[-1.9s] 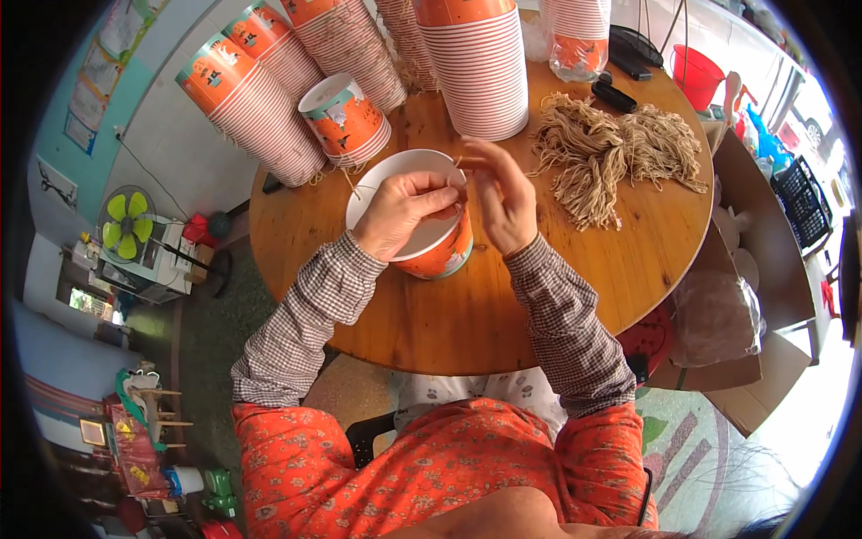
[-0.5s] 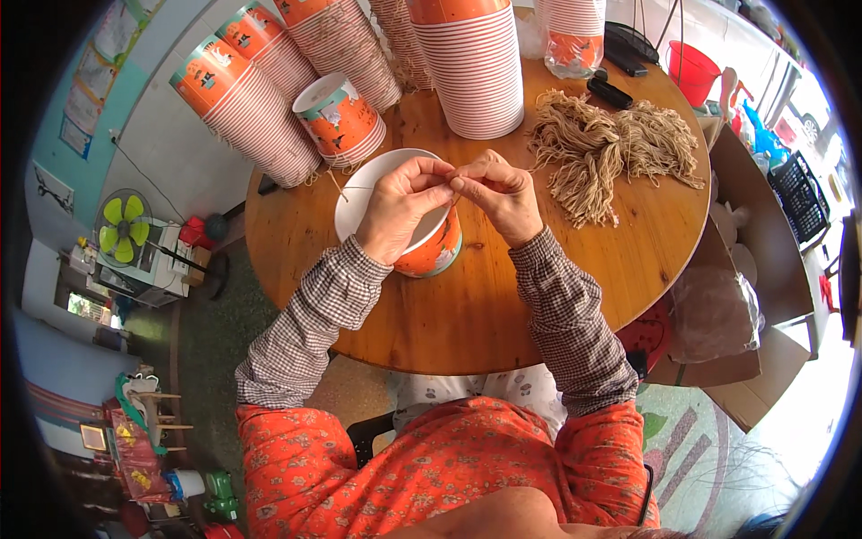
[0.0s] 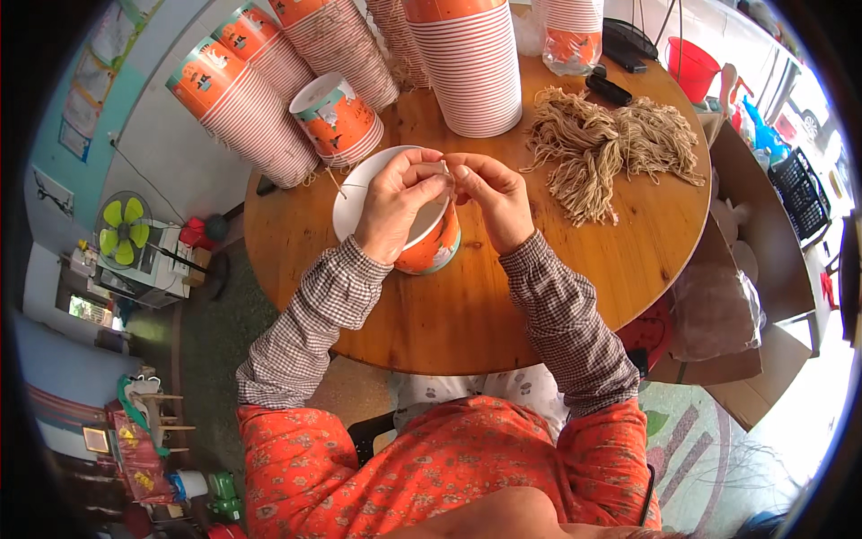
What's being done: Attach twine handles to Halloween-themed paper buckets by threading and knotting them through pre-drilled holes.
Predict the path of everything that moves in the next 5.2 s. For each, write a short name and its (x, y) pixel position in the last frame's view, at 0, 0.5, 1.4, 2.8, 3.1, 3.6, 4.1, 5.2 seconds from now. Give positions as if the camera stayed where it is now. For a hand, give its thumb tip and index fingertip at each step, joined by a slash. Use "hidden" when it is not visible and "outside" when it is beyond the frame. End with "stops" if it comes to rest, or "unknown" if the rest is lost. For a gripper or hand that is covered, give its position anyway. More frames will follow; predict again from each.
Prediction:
piece of tan twine: (446, 166) (441, 179) (439, 181) (443, 182) (444, 182) (442, 185) (452, 185) (423, 208)
left hand: (441, 176)/(440, 159) (433, 178)/(434, 173) (426, 182)/(435, 184) (429, 187)/(434, 187) (434, 191)/(436, 188) (437, 194)/(436, 197) (438, 207)/(437, 207) (420, 217)/(419, 212)
right hand: (456, 173)/(447, 165) (447, 187)/(450, 181) (445, 186)/(447, 180) (459, 185)/(462, 177) (456, 188)/(459, 180) (456, 189)/(461, 182) (472, 169)/(462, 159) (438, 220)/(435, 206)

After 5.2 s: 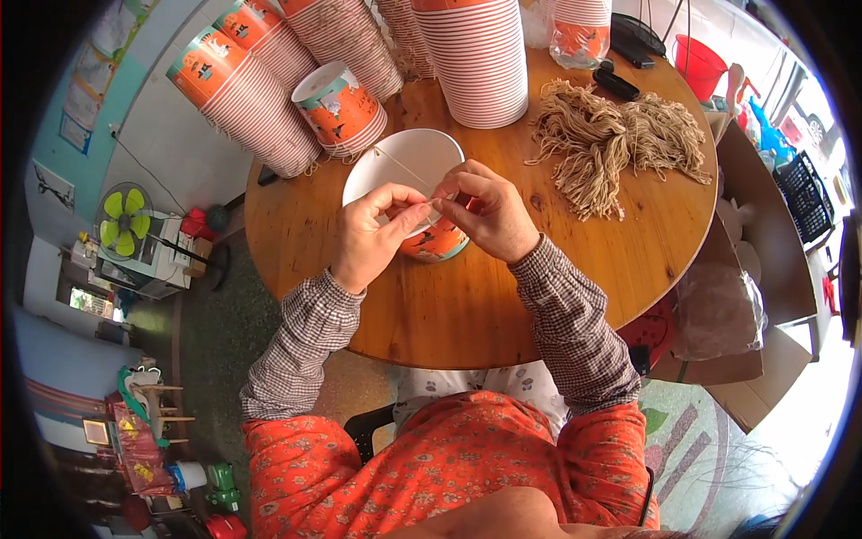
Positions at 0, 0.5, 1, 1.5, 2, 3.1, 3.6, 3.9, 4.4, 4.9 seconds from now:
orange Halloween paper bucket: (408, 193) (423, 197) (435, 196) (399, 174) (389, 133) (332, 103) stops
orange Halloween paper bucket: (463, 4) (463, 4) (463, 4) (463, 4) (463, 4) (463, 4) (463, 4) (463, 4) outside outside
piece of tan twine: (426, 198) (456, 194) (494, 184) (409, 209) (319, 165) hidden hidden hidden hidden hidden
left hand: (423, 208)/(421, 203) (440, 217)/(429, 216) (439, 250)/(438, 239) (371, 209)/(364, 204) (326, 166)/(326, 165) (365, 151)/(366, 152) (442, 18)/(439, 10) (438, 11)/(436, 8) (441, 2)/outside (429, 4)/(428, 0)
right hand: (441, 211)/(438, 197) (480, 173)/(481, 170) (526, 139)/(531, 135) (463, 206)/(460, 200) (493, 180)/(499, 157) (486, 189)/(490, 174) (485, 184)/(488, 182) (477, 186)/(481, 185) (466, 193)/(474, 195) (462, 194)/(467, 196)

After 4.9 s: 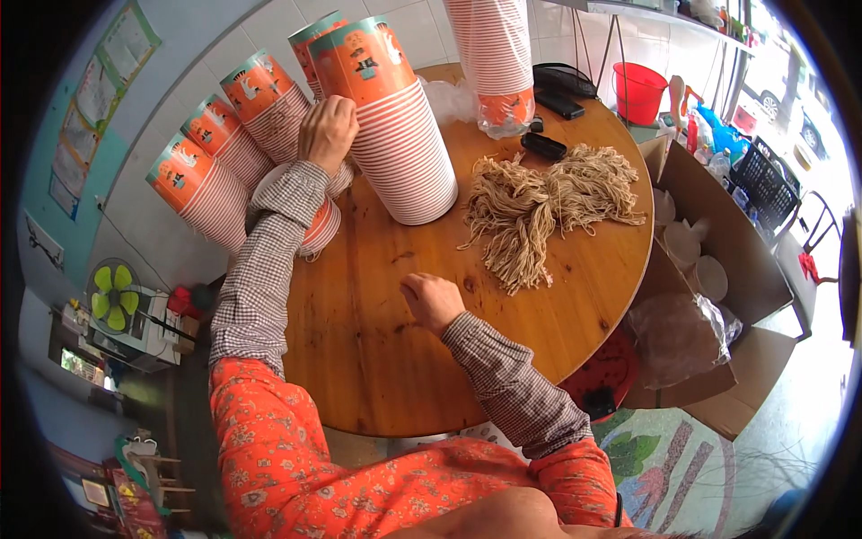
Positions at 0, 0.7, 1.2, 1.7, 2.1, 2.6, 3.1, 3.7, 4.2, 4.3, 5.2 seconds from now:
orange Halloween paper bucket: (364, 62) (347, 69) (273, 36) (366, 259) (338, 253) stops
piece of tan twine: hidden hidden hidden hidden hidden hidden (480, 253) (487, 247) (425, 255) (401, 267) (393, 273)
left hand: (352, 117)/(350, 116) (317, 51)/(317, 40) (224, 38)/(221, 32) (313, 285)/(320, 273) (328, 291)/(325, 281) (329, 308)/(321, 294) (393, 325)/(394, 322) (413, 340)/(417, 335) (374, 303)/(391, 317) (354, 301)/(377, 318) (357, 307)/(353, 306)
right hand: (402, 288)/(407, 288) (404, 300)/(406, 298) (422, 279)/(425, 277) (468, 246)/(469, 242) (495, 244)/(497, 239) (473, 247)/(480, 244) (483, 237)/(485, 235) (483, 226)/(483, 221) (402, 281)/(395, 276) (381, 295)/(373, 289) (375, 303)/(377, 298)

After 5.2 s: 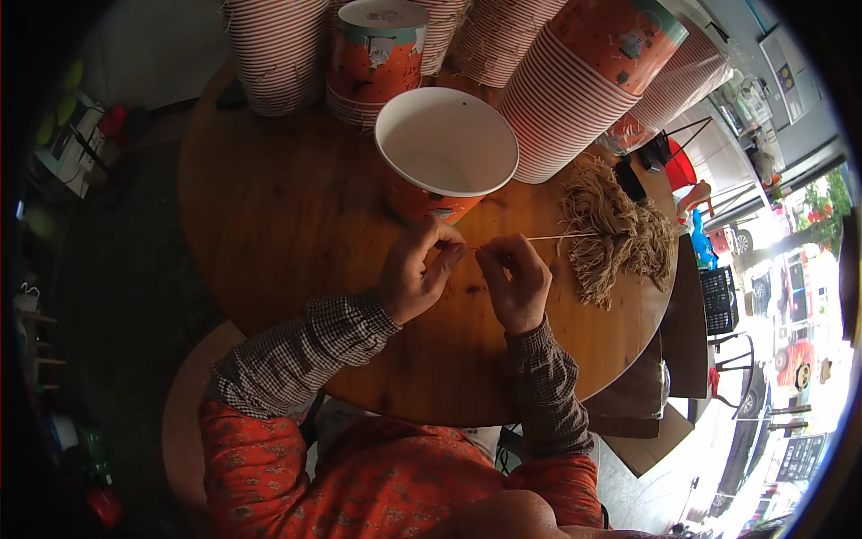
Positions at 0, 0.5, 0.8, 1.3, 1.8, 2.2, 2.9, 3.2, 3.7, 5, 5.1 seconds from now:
orange Halloween paper bucket: (443, 154) (443, 154) (443, 154) (439, 169) (445, 174) (442, 174) (435, 175) (434, 175) (447, 179) (441, 192) (449, 190)
piece of tan twine: (544, 239) (541, 242) (543, 247) (527, 254) (522, 258) (521, 259) (544, 257) (542, 258) (541, 261) (501, 233) (511, 235)
left hand: (461, 248)/(456, 244) (459, 245)/(462, 241) (433, 224)/(447, 201) (445, 217)/(448, 206) (454, 229)/(460, 218) unknown
right hand: (482, 254)/(489, 249) (479, 256)/(484, 251) (485, 255)/(486, 251) (457, 274)/(457, 275) (436, 291)/(435, 280) (441, 281)/(439, 270) (496, 237)/(489, 231) (496, 236)/(488, 232) (487, 234)/(482, 232) (504, 234)/(500, 233) (504, 242)/(505, 231)

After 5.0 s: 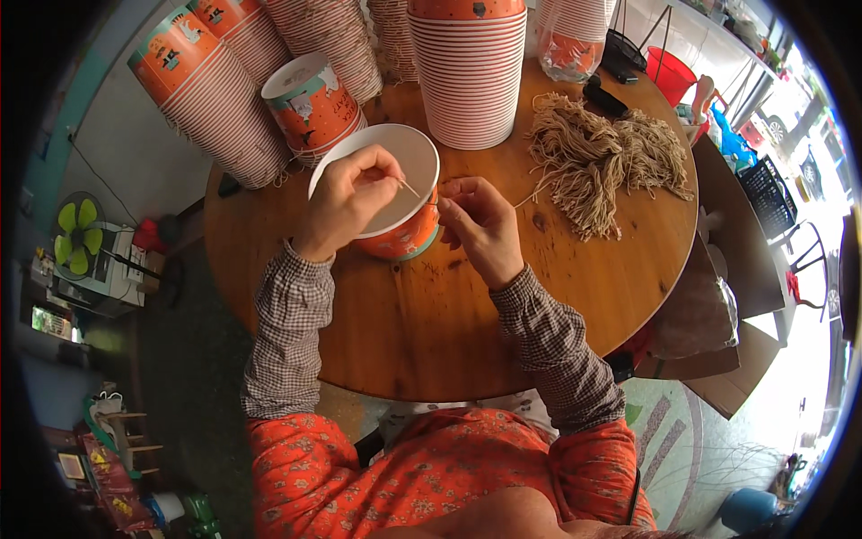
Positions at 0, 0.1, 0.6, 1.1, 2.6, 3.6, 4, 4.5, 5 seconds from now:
orange Halloween paper bucket: (380, 193) (379, 188) (383, 181) (368, 185) (358, 172) (349, 194) (353, 213) (344, 216) (348, 190)
piece of tan twine: (434, 203) (436, 201) (448, 202) (446, 195) (452, 241) (452, 239) (448, 248) stops
left hand: (395, 183)/(397, 183) (420, 197)/(419, 194) (436, 207)/(439, 191) (424, 198)/(423, 199) (430, 197)/(435, 202) (429, 197)/(431, 198) (434, 205)/(436, 200) (437, 211)/(437, 205) (440, 213)/(435, 208)
right hand: (439, 204)/(440, 204) (437, 210)/(438, 201) (455, 200)/(453, 199) (446, 224)/(449, 205) (460, 209)/(459, 197) (461, 206)/(461, 198) (458, 218)/(460, 211) (460, 219)/(457, 211) (457, 219)/(447, 212)

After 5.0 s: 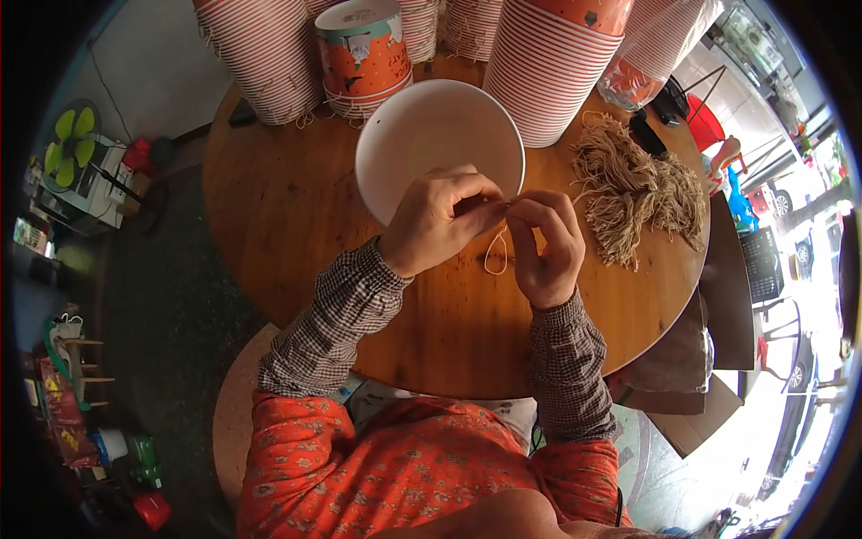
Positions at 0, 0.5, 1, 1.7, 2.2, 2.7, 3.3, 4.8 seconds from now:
orange Halloween paper bucket: (439, 155) (446, 159) (440, 172) (421, 171) (400, 164) stops
piece of tan twine: (497, 245) (496, 249) (500, 248) (504, 204) (504, 205) (491, 236) (488, 235) (484, 262)
left hand: (502, 205)/(497, 198) (506, 220)/(504, 210) (504, 217)/(505, 209) (501, 200)/(500, 198) (499, 192)/(502, 198) (506, 213)/(511, 211) (498, 198)/(503, 198) (492, 210)/(495, 202)
right hand: (516, 216)/(513, 207) (509, 222)/(506, 211) (516, 211)/(518, 203) (528, 201)/(523, 196) (524, 213)/(525, 205) (520, 209)/(523, 202) (509, 207)/(511, 192) (510, 210)/(507, 213)

